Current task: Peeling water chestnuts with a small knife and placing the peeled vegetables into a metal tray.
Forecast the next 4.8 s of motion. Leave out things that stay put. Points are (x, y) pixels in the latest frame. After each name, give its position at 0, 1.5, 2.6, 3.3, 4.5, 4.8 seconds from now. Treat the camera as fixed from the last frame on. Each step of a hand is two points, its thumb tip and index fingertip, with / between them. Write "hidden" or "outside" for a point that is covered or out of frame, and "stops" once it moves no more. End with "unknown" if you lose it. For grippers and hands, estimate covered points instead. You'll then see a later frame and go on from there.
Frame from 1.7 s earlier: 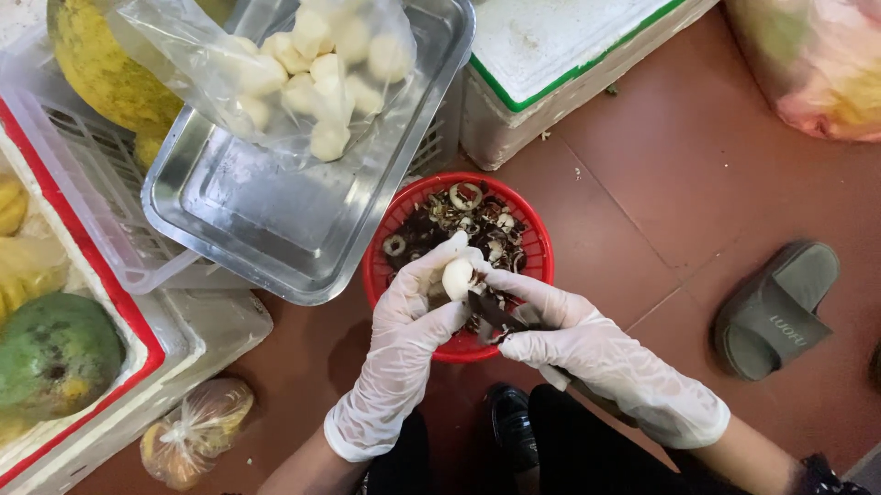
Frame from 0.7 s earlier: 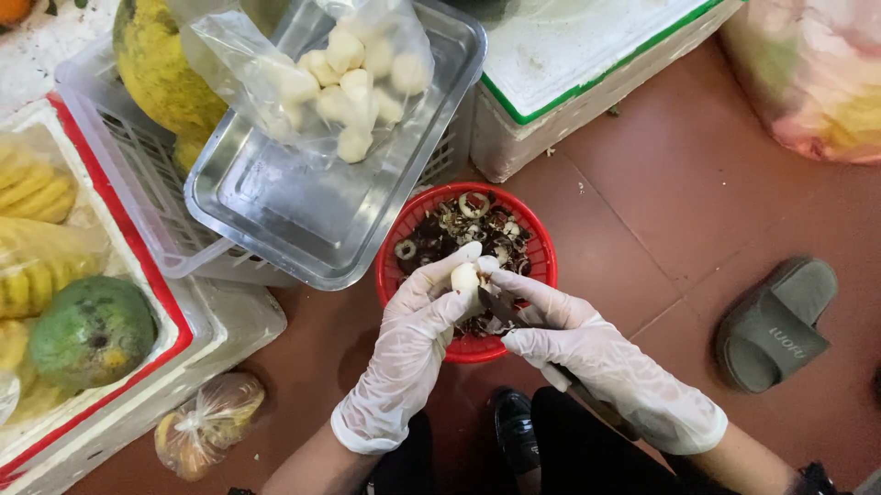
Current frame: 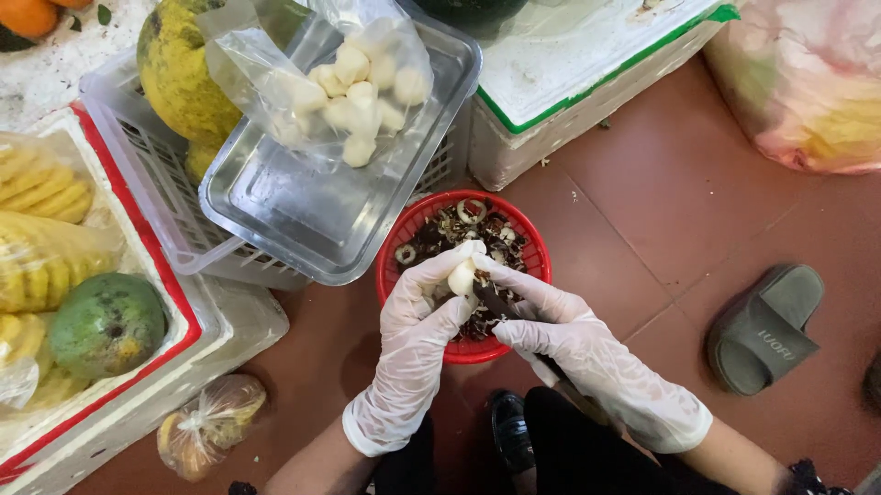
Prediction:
small dark-bladed knife: (541, 353) (547, 345) (572, 347) (552, 338) (579, 338) (572, 342)
right hand: (495, 332)/(478, 265) (507, 336)/(484, 271) (532, 312)/(505, 264) (512, 340)/(497, 271) (551, 299)/(518, 255) (531, 300)/(499, 252)

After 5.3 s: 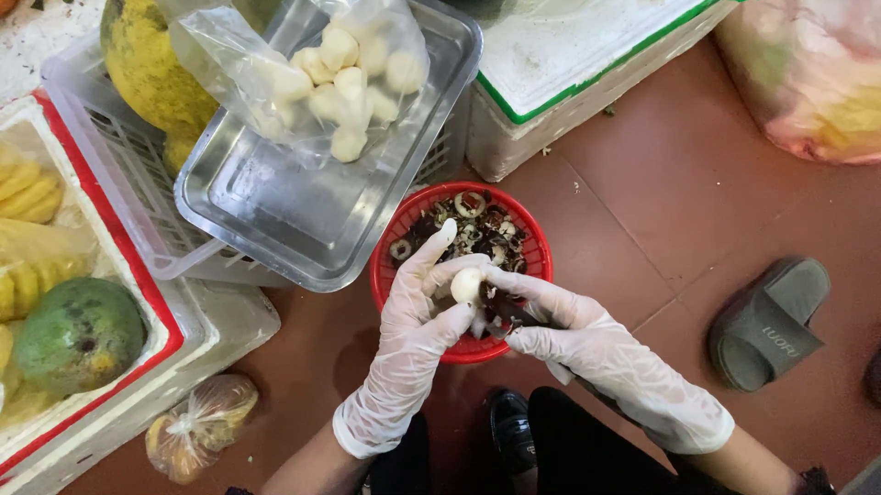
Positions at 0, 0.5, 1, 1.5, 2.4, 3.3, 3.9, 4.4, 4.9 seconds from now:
small dark-bladed knife: (553, 346) (574, 350) (577, 339) (571, 341) (574, 334) (590, 383) (593, 341) (592, 341) (590, 370)
small peeled white water chestnut: (467, 286) (470, 282) (445, 279) (432, 272) hidden hidden hidden hidden hidden
left hand: (472, 309)/(446, 234) (474, 299)/(447, 223) (429, 271)/(447, 240) (419, 264)/(449, 266) (248, 15)/(238, 11) (387, 338)/(395, 322) (424, 264)/(420, 266) (417, 241)/(422, 230) (440, 283)/(442, 265)
right hand: (508, 339)/(483, 273) (536, 330)/(499, 260) (542, 285)/(523, 258) (538, 293)/(520, 267) (534, 288)/(522, 248) (545, 324)/(532, 247) (558, 283)/(540, 242) (559, 295)/(544, 252) (554, 312)/(531, 268)

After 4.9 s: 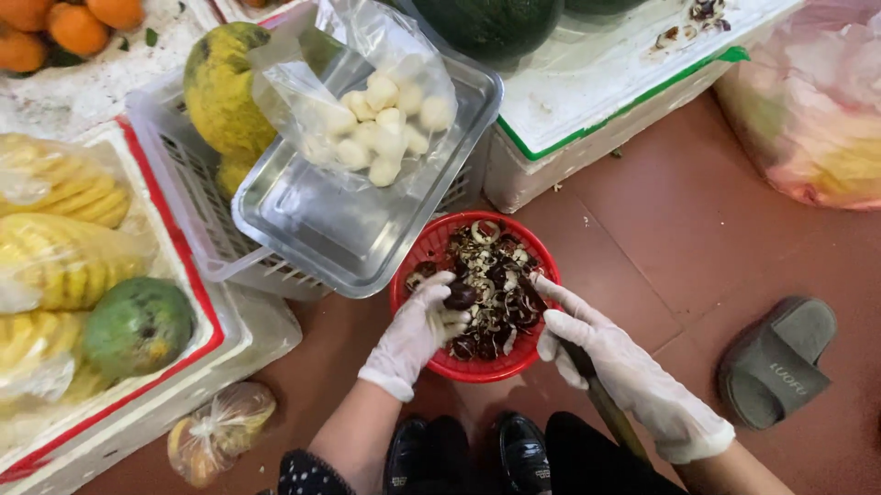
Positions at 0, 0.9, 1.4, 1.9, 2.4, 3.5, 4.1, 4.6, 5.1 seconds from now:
small dark-bladed knife: (584, 366) (613, 385) (594, 374) (583, 359) (584, 352) (592, 348) (577, 357) (578, 358) (579, 350)
large dark-skinned water chestnut: (460, 296) (511, 313) (496, 303) (495, 294) (498, 295) (502, 283) (498, 284) stops
left hand: (451, 290)/(453, 275) (488, 334)/(511, 254) (475, 315)/(502, 258) (479, 310)/(489, 265) (486, 316)/(489, 263) (501, 312)/(485, 252) (482, 297)/(489, 242) (482, 301)/(486, 242) (488, 310)/(487, 250)
right hand: (551, 311)/(533, 276) (554, 402)/(536, 288) (542, 390)/(523, 295) (537, 378)/(522, 295) (537, 367)/(519, 290) (545, 349)/(518, 277) (535, 362)/(525, 270) (534, 365)/(518, 280) (539, 365)/(520, 292)

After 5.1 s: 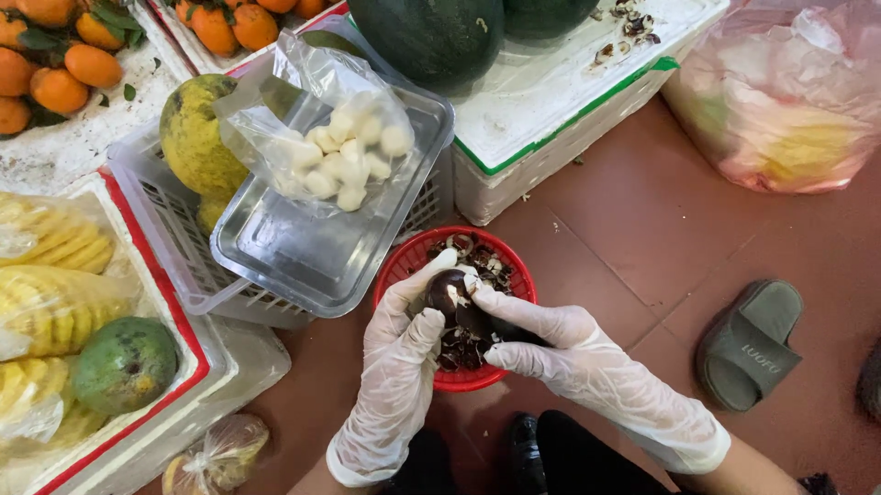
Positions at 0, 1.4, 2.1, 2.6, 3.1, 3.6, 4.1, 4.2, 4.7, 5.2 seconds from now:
small dark-bladed knife: (534, 344) (534, 354) (534, 348) (543, 363) (563, 363) (540, 351) (541, 344) stops
left hand: (441, 311)/(443, 258) (426, 297)/(450, 257) (431, 302)/(447, 263) (443, 312)/(444, 266) (426, 298)/(441, 250) (433, 298)/(445, 255) (443, 310)/(440, 256) (446, 311)/(442, 258) (437, 303)/(453, 260) (430, 297)/(471, 276)
right hand: (498, 360)/(479, 295) (497, 362)/(479, 286) (497, 364)/(478, 302) (495, 345)/(478, 290) (515, 336)/(495, 277) (499, 366)/(483, 282) (499, 357)/(483, 292) (499, 353)/(482, 289) (502, 354)/(486, 284) (509, 355)/(484, 286)

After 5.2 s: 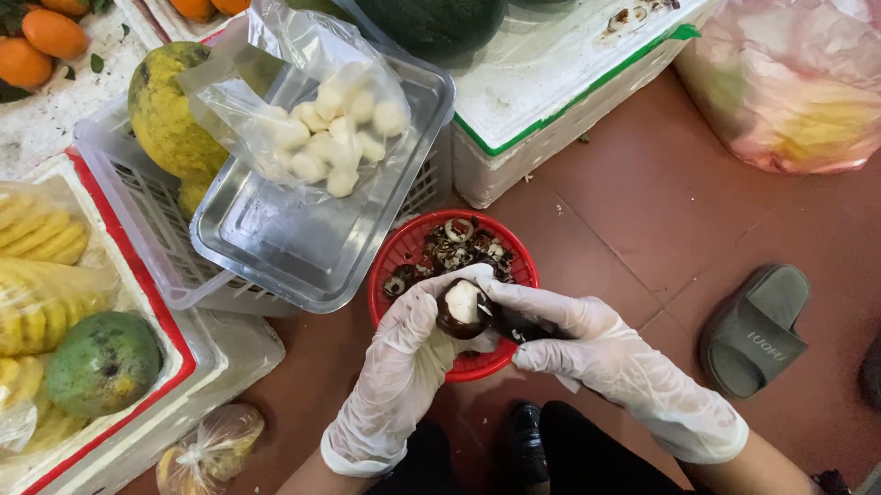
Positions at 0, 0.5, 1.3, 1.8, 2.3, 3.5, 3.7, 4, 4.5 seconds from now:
small dark-bladed knife: (559, 346) (563, 359) (559, 339) (558, 348) (561, 342) (558, 357) (562, 359) (573, 354) (541, 350)
large dark-skinned water chestnut: (463, 307) (465, 304) (468, 293) (462, 309) (464, 303) (462, 319) (464, 304) (460, 289) (451, 286)
left hand: (430, 298)/(475, 271) (425, 281)/(486, 264) (444, 303)/(461, 271) (436, 290)/(482, 274) (429, 283)/(483, 263) (432, 284)/(486, 289) (432, 275)/(489, 266) (458, 307)/(469, 255) (447, 310)/(447, 252)
right hand: (517, 360)/(488, 281) (518, 355)/(495, 287) (510, 346)/(494, 271) (514, 366)/(490, 288) (512, 358)/(495, 286) (513, 366)/(489, 292) (518, 342)/(493, 290) (540, 311)/(510, 279) (502, 359)/(483, 272)

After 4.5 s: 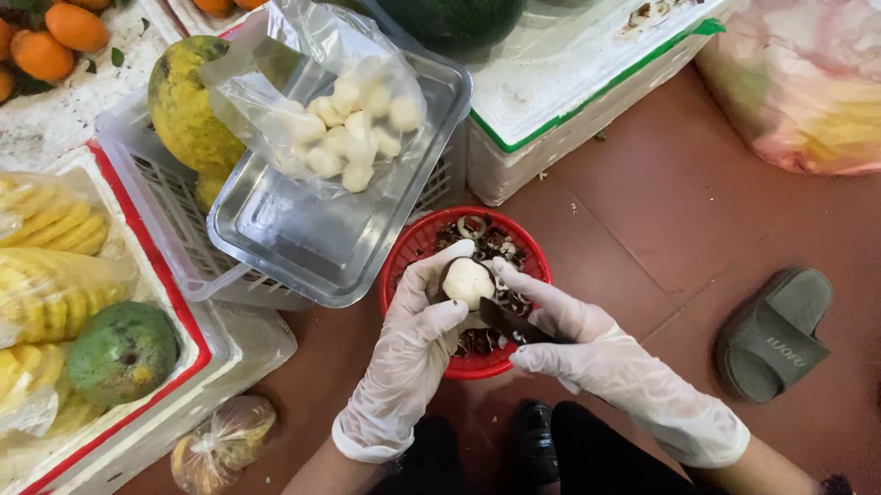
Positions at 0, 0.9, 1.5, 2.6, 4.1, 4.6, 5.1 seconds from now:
small dark-bladed knife: (557, 349) (560, 345) (576, 351) (574, 353) (571, 351) (575, 359) (577, 365)
large dark-skinned water chestnut: (467, 283) (475, 288) (476, 283) (484, 298) (484, 304) (481, 315) (482, 328)
left hand: (463, 307)/(462, 249) (488, 313)/(465, 258) (468, 305)/(466, 243) (468, 312)/(499, 262) (491, 319)/(493, 268) (479, 334)/(497, 273) (478, 353)/(507, 284)
right hand: (517, 358)/(499, 270) (515, 355)/(504, 276) (533, 340)/(516, 260) (528, 355)/(511, 283) (520, 362)/(506, 283) (530, 377)/(505, 295) (544, 382)/(505, 305)

